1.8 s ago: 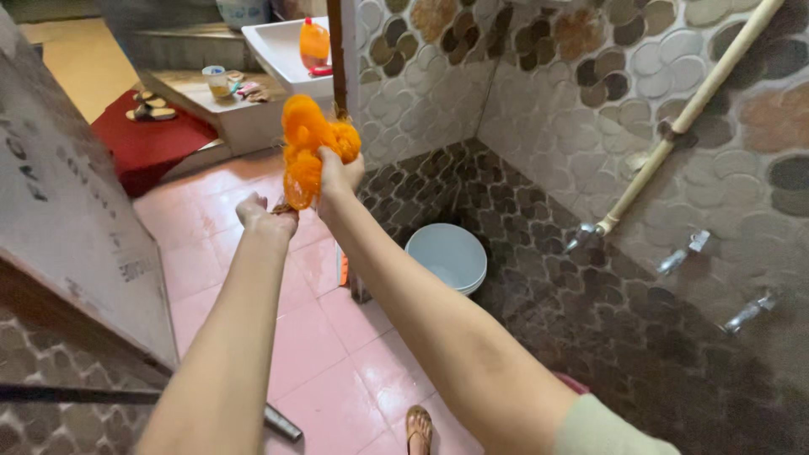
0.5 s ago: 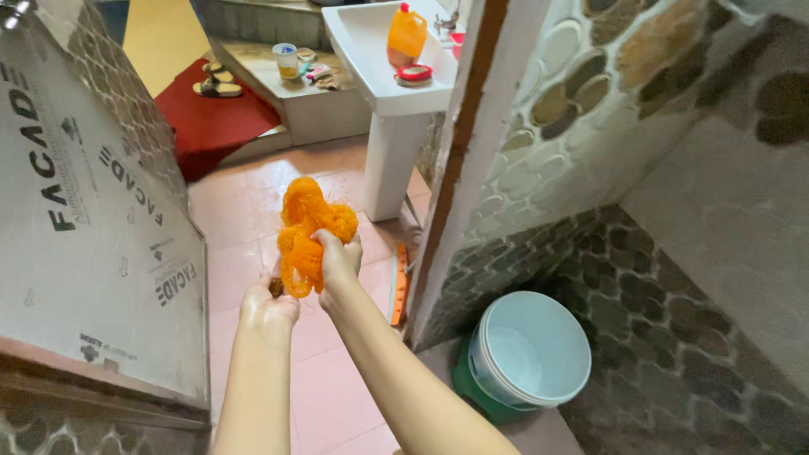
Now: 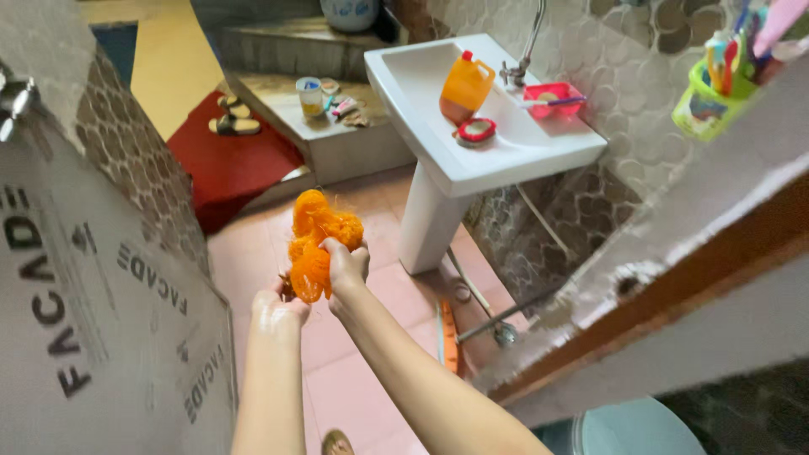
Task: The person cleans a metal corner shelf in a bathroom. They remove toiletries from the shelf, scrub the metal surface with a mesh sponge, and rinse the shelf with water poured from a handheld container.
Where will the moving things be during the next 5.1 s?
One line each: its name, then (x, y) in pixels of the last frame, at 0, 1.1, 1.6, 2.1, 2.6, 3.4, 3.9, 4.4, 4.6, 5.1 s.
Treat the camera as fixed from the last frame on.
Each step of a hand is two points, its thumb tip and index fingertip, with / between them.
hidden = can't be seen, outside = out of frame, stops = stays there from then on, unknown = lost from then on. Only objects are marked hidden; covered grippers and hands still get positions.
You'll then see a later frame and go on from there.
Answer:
orange mesh sponge: (319, 243) (448, 79) (473, 128) (479, 297) outside outside hidden hidden hidden hidden
small brown sachet: (287, 289) (461, 123) (461, 123) (461, 123) hidden hidden hidden hidden hidden hidden
left hand: (282, 279)/(286, 271) (409, 63)/(429, 94) (450, 123)/(450, 141) (477, 248)/(475, 264) outside outside unknown
right hand: (326, 242)/(340, 231) (450, 74)/(466, 86) (470, 122)/(485, 143) (477, 293)/(488, 310) outside outside unknown

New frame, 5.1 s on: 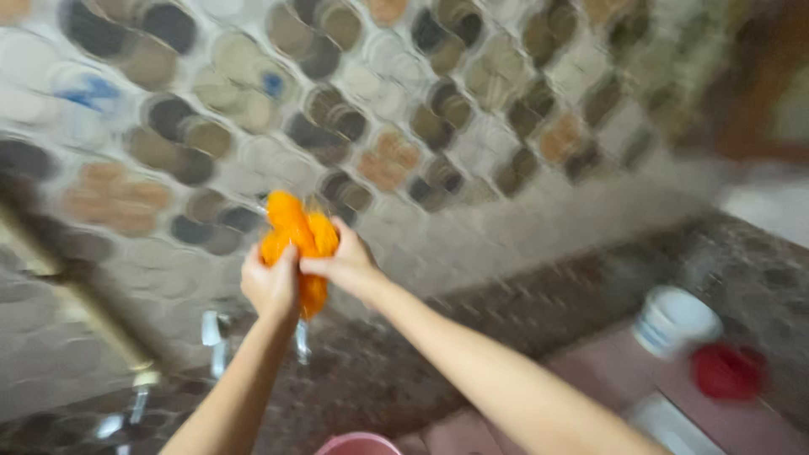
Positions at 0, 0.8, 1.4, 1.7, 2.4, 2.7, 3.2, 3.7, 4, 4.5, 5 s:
orange mesh sponge: (298, 245) outside outside outside outside outside outside outside outside outside outside
left hand: (291, 247)/(276, 241) outside outside outside outside outside outside outside outside outside outside
right hand: (297, 261)/(308, 226) outside outside outside outside outside outside outside outside outside outside

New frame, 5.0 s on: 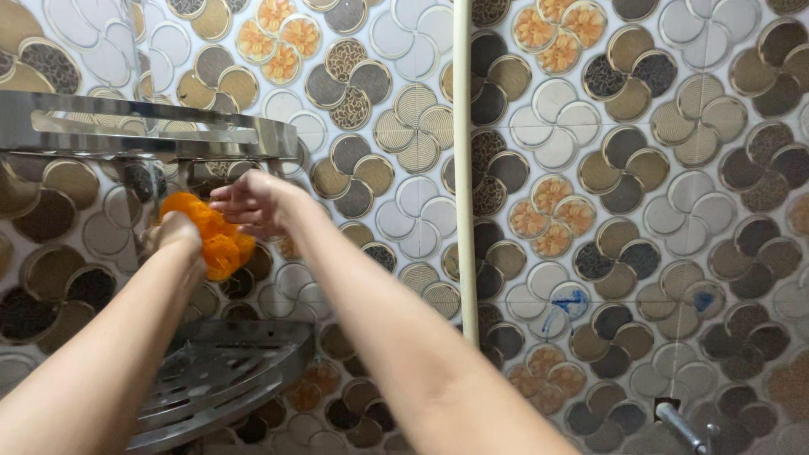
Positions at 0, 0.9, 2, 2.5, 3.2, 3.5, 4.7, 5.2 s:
orange mesh sponge: (207, 233) (211, 194) (320, 268) outside hidden hidden hidden hidden
small brown sachet: hidden hidden (364, 205) outside hidden hidden hidden hidden
left hand: (199, 210)/(166, 220) (217, 189)/(187, 194) (310, 275)/(271, 277) outside unknown
right hand: (234, 198)/(212, 199) (240, 152)/(233, 152) (378, 216)/(389, 218) outside unknown

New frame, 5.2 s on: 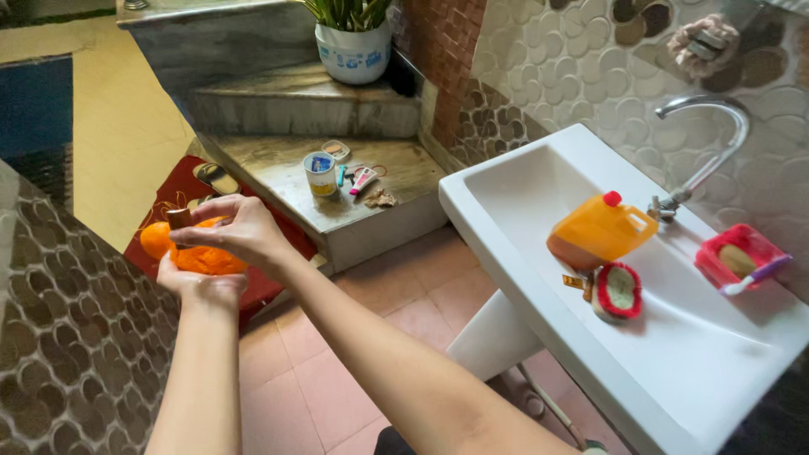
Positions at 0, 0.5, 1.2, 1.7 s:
orange mesh sponge: (196, 249) (194, 161) (249, 82) (317, 74)
small brown sachet: (180, 220) (184, 123) (256, 70) (325, 64)
left hand: (168, 247)/(198, 217) (169, 154)/(184, 128) (235, 80)/(252, 69) (303, 68)/(325, 63)
right hand: (179, 244)/(189, 227) (190, 126)/(190, 124) (262, 81)/(258, 65) (319, 65)/(326, 67)

